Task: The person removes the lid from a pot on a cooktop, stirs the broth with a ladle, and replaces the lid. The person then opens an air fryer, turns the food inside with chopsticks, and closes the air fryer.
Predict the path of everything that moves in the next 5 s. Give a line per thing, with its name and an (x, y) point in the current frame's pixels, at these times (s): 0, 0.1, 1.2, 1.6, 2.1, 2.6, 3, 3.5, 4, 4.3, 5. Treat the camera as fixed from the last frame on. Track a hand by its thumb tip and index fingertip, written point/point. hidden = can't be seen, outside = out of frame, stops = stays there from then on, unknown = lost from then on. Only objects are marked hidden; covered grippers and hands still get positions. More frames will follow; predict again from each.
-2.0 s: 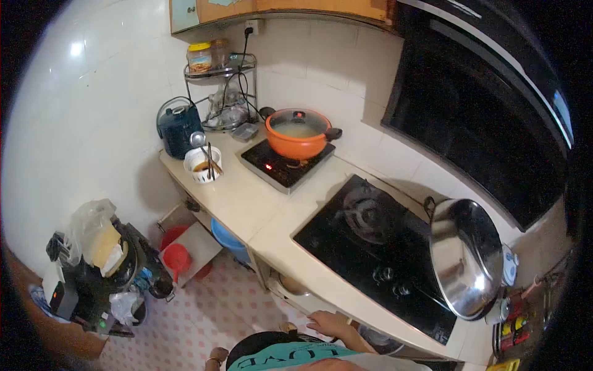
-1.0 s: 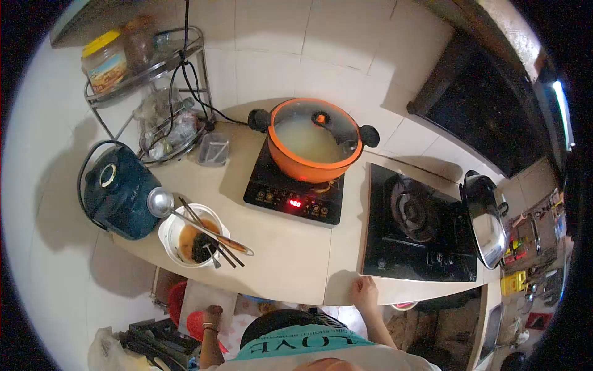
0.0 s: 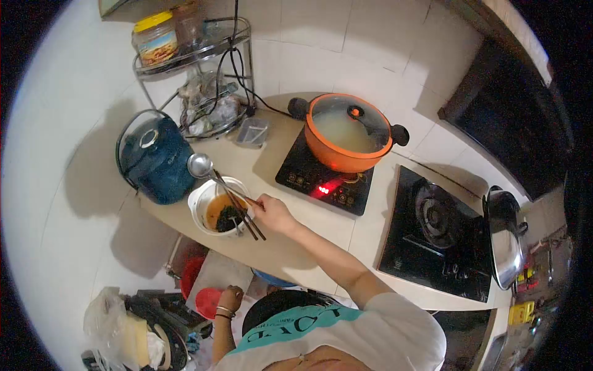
steel ladle with wooden handle: (230, 189) (228, 178) (370, 249) (374, 247) (372, 245) (375, 245) (375, 246) (373, 248) (378, 248) (419, 232) (400, 136)
glass pot lid with orange rim: (349, 123) (349, 123) (349, 123) (349, 123) (349, 123) (349, 123) (349, 123) (356, 125) (374, 110) (371, 165) (337, 259)
left hand: (241, 293)/(240, 293) (234, 288)/(233, 288) (300, 100)/(275, 102) (297, 108)/(282, 102) (405, 129)/(401, 127) (406, 140)/(401, 139) (393, 113)/(378, 108) (378, 121)/(375, 120) (386, 104)/(387, 101) (376, 180)/(379, 176) (333, 290)/(332, 285)
right hand: (255, 207)/(259, 205) (256, 201)/(260, 200) (377, 293)/(377, 296) (377, 291)/(378, 295) (378, 288)/(378, 291) (381, 289)/(381, 291) (380, 290)/(381, 291) (380, 290)/(381, 291) (385, 291)/(384, 293) (419, 276)/(417, 280) (420, 152)/(421, 152)

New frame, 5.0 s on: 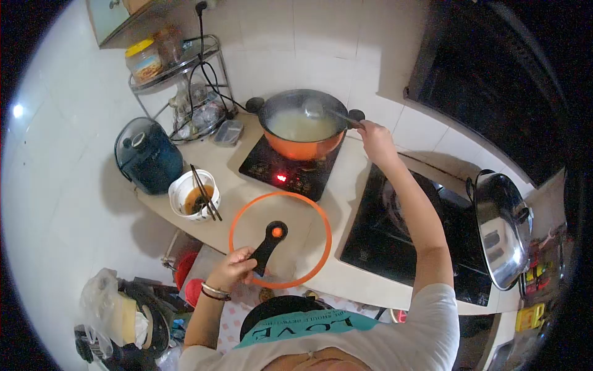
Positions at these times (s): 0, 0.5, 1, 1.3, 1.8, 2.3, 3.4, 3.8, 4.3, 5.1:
steel ladle with wooden handle: (335, 114) (328, 117) (319, 125) (314, 127) (325, 125) (328, 123) (311, 119) (322, 132) (322, 110) (290, 109)
left hand: (257, 262)/(260, 258) (247, 262)/(250, 259) (247, 258)/(251, 256) (250, 254)/(253, 252) (250, 249)/(253, 250) (221, 233)/(220, 235) stops
right hand: (361, 128)/(364, 128) (333, 102)/(338, 105) (331, 111)/(331, 116) (338, 109)/(336, 116) (362, 123)/(355, 124) (368, 129)/(362, 129) (325, 118)/(326, 117) (353, 114)/(349, 120) (355, 103)/(352, 105) (310, 121)/(306, 117)

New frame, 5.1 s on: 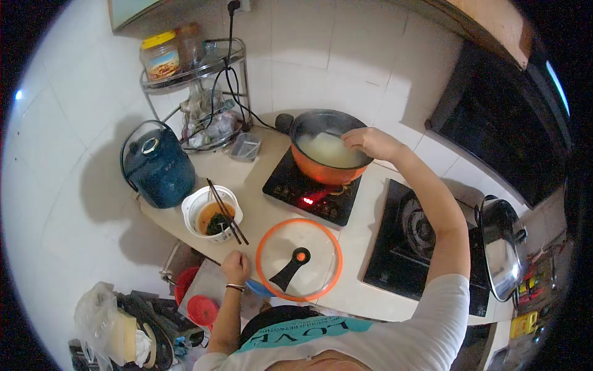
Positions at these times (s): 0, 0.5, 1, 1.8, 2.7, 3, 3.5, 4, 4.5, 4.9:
steel ladle with wooden handle: (334, 134) (370, 141) (349, 155) (359, 145) (363, 164) (362, 166) (365, 168) (363, 166) (356, 147) (363, 148)
right hand: (354, 150)/(349, 145) (375, 127)/(376, 130) (378, 141)/(375, 146) (371, 155)/(370, 151) (398, 154)/(391, 157) (400, 165)/(393, 166) (396, 176)/(390, 178) (392, 180)/(386, 180) (365, 161)/(362, 155) (372, 148)/(372, 145)

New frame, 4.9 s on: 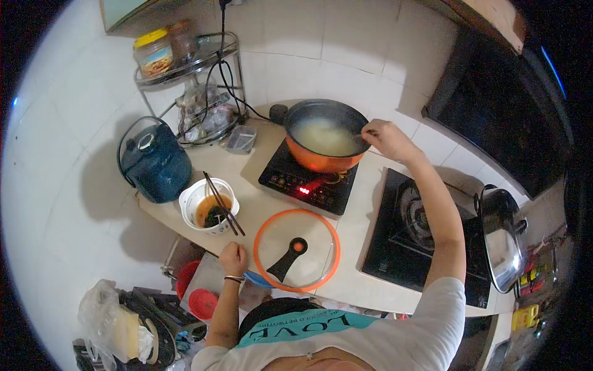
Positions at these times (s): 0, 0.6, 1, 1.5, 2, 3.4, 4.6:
steel ladle with wooden handle: (357, 135) (341, 137) (348, 134) (366, 142) (339, 132) (354, 151) (348, 136)
right hand: (366, 135)/(366, 133) (364, 119)/(361, 124) (358, 139)/(356, 133) (382, 124)/(380, 130) (377, 126)/(372, 128) (383, 138)/(377, 141) (366, 144)/(363, 137)

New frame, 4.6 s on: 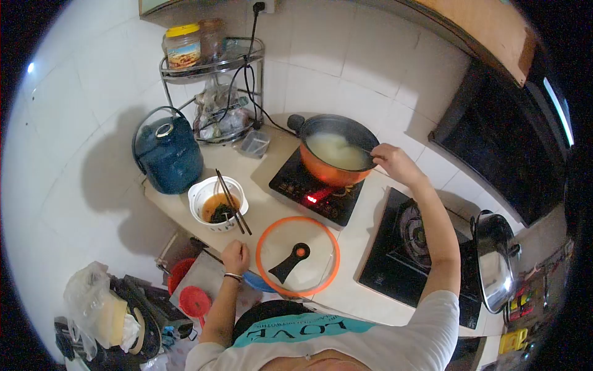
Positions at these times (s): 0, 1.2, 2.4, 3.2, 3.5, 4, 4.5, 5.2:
steel ladle with wooden handle: (361, 150) (368, 138) (358, 164) (372, 150) (374, 157) (361, 159) (369, 159) (274, 180)
right hand: (377, 159)/(374, 153) (394, 141)/(390, 140) (407, 156)/(397, 161) (413, 176)/(402, 172) (410, 183)/(400, 180) (395, 163)/(387, 166) (409, 194)/(399, 190) (324, 206)/(312, 203)

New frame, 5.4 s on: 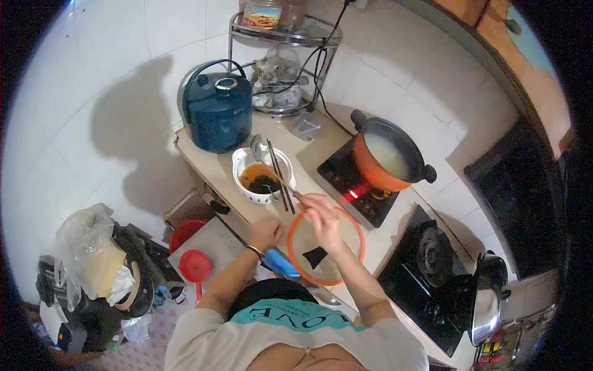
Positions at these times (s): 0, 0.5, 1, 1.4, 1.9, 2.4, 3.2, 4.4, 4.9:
steel ladle with wooden handle: (276, 174) (254, 176) (259, 182) (261, 186) (264, 194) stops
glass pot lid with orange rim: (325, 246) (325, 246) (325, 246) (325, 246) (325, 246) (326, 245) (345, 262) (391, 149) (391, 150)
left hand: (281, 227)/(275, 227) (254, 219)/(262, 226) (257, 213)/(264, 219) (258, 212)/(264, 220) (260, 212)/(267, 223) (262, 227)/(266, 232) (285, 232)/(285, 229) (304, 231)/(304, 231) (303, 230)/(303, 230)
right hand: (309, 210)/(307, 200) (261, 231)/(259, 217) (260, 235)/(258, 222) (261, 235)/(262, 222) (278, 231)/(277, 216) (328, 245)/(343, 233) (363, 275)/(375, 259) (413, 154)/(413, 148) (412, 154)/(412, 146)

